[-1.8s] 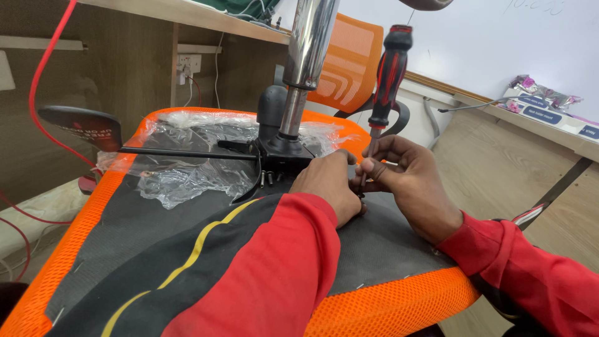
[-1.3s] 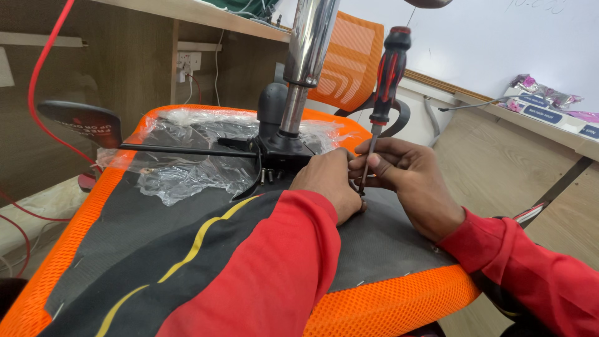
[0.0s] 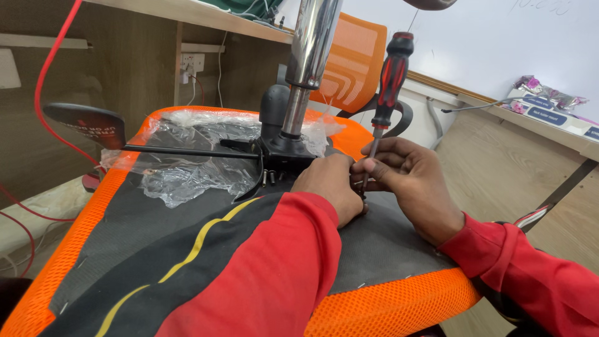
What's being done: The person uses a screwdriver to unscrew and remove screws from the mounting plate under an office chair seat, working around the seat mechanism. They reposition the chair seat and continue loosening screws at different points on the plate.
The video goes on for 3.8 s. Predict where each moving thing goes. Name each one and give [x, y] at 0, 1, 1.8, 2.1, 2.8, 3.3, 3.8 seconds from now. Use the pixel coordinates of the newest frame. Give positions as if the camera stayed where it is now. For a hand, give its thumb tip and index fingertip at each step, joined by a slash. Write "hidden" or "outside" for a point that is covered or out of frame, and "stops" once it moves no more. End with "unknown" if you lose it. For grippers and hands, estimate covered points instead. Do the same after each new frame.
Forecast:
left hand: [361, 209]/[349, 184] [359, 208]/[349, 184] [355, 204]/[347, 179] [352, 201]/[351, 182] [354, 203]/[352, 188] [355, 208]/[353, 190] [359, 211]/[347, 186]
right hand: [369, 160]/[364, 152] [370, 162]/[364, 151] [365, 163]/[354, 157] [361, 167]/[361, 160] [361, 169]/[363, 160] [366, 167]/[370, 161] [371, 164]/[361, 153]

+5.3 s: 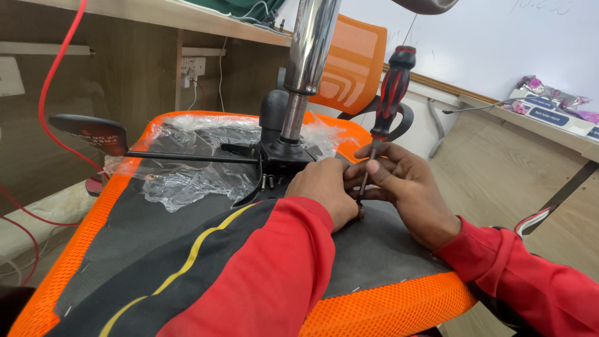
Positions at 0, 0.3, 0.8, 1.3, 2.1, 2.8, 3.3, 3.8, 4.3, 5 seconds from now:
red and black screwdriver: [383, 121] [378, 122] [377, 122] [380, 124] [380, 125] [373, 124] [377, 125] [376, 127] [365, 126] [370, 129]
left hand: [358, 215]/[344, 189] [358, 217]/[346, 195] [353, 204]/[351, 181] [315, 188]/[326, 173] [313, 187]/[325, 176] [315, 186]/[321, 165] [317, 187]/[326, 168] [313, 188]/[332, 178] [315, 188]/[329, 178] [320, 196]/[330, 188]
right hand: [371, 164]/[362, 158] [363, 167]/[362, 162] [371, 160]/[359, 156] [366, 165]/[353, 164] [365, 166]/[361, 160] [361, 170]/[355, 165] [365, 169]/[351, 163] [361, 170]/[359, 165] [362, 170]/[351, 164] [362, 172]/[353, 167]

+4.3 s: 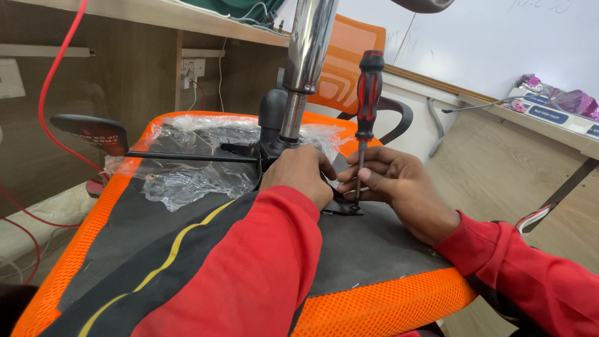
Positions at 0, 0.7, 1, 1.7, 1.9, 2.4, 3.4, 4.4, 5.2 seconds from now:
red and black screwdriver: [365, 125] [370, 128] [371, 129] [367, 125] [370, 125] [357, 126] [368, 126] [382, 130] [361, 130]
left hand: [315, 187]/[330, 177] [320, 195]/[330, 187] [324, 191]/[331, 184] [319, 187]/[327, 179] [315, 188]/[327, 184] [317, 189]/[327, 185] [323, 181]/[332, 176] [356, 203]/[356, 184] [357, 200]/[349, 178]
right hand: [362, 169]/[351, 163] [362, 171]/[353, 167] [360, 171]/[350, 166] [360, 168]/[349, 163] [355, 167]/[353, 167] [355, 171]/[346, 165] [350, 179]/[348, 163] [359, 184]/[364, 178] [365, 161]/[361, 159]

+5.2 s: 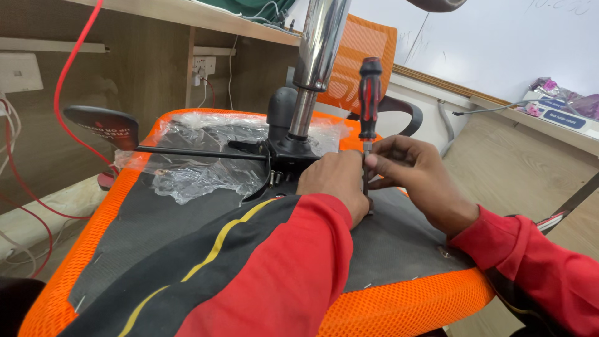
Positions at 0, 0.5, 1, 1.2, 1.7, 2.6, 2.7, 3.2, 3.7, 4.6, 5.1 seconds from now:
red and black screwdriver: [368, 128] [387, 129] [392, 128] [392, 129] [400, 131] [435, 150] [443, 150] [447, 152] [428, 158] [414, 135] [413, 132]
left hand: [363, 199]/[355, 176] [358, 196]/[362, 186] [359, 197]/[367, 190] [356, 200]/[368, 192] [358, 200]/[365, 192] [355, 214]/[355, 204] [351, 213]/[353, 203] [353, 216]/[366, 212] [360, 212]/[367, 206] [362, 214]/[361, 209] [364, 214]/[362, 210]
right hand: [372, 159]/[368, 157] [401, 111]/[387, 92] [399, 115]/[397, 92] [396, 116]/[397, 96] [388, 153]/[385, 135] [424, 190]/[419, 179] [431, 191]/[427, 180] [433, 190]/[430, 178] [416, 198]/[413, 187] [397, 156]/[402, 149] [394, 157]/[400, 148]

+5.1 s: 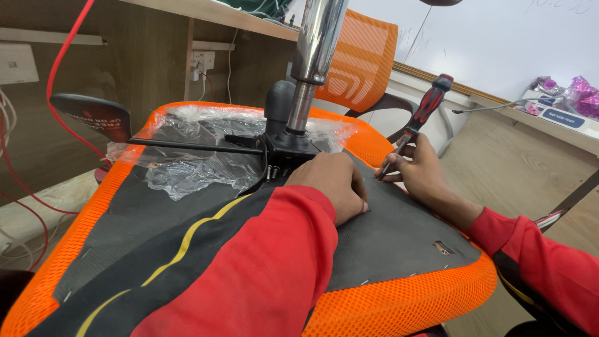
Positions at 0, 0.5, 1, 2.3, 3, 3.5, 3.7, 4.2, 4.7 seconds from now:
red and black screwdriver: [412, 128] [404, 126] [412, 119] [385, 122] [389, 123] [384, 124] [389, 125] stops
left hand: [361, 210]/[360, 207] [361, 210]/[361, 207] [359, 205]/[361, 205] [362, 204]/[352, 194] [363, 203]/[350, 197] [362, 197]/[348, 191] [362, 206]/[346, 194] stops
right hand: [393, 154]/[398, 145] [383, 157]/[392, 149] [390, 152]/[389, 147] [365, 171]/[367, 166] [369, 171]/[366, 169] [363, 176]/[363, 168] [370, 176]/[366, 165] [372, 171]/[369, 160] [367, 170]/[369, 164]

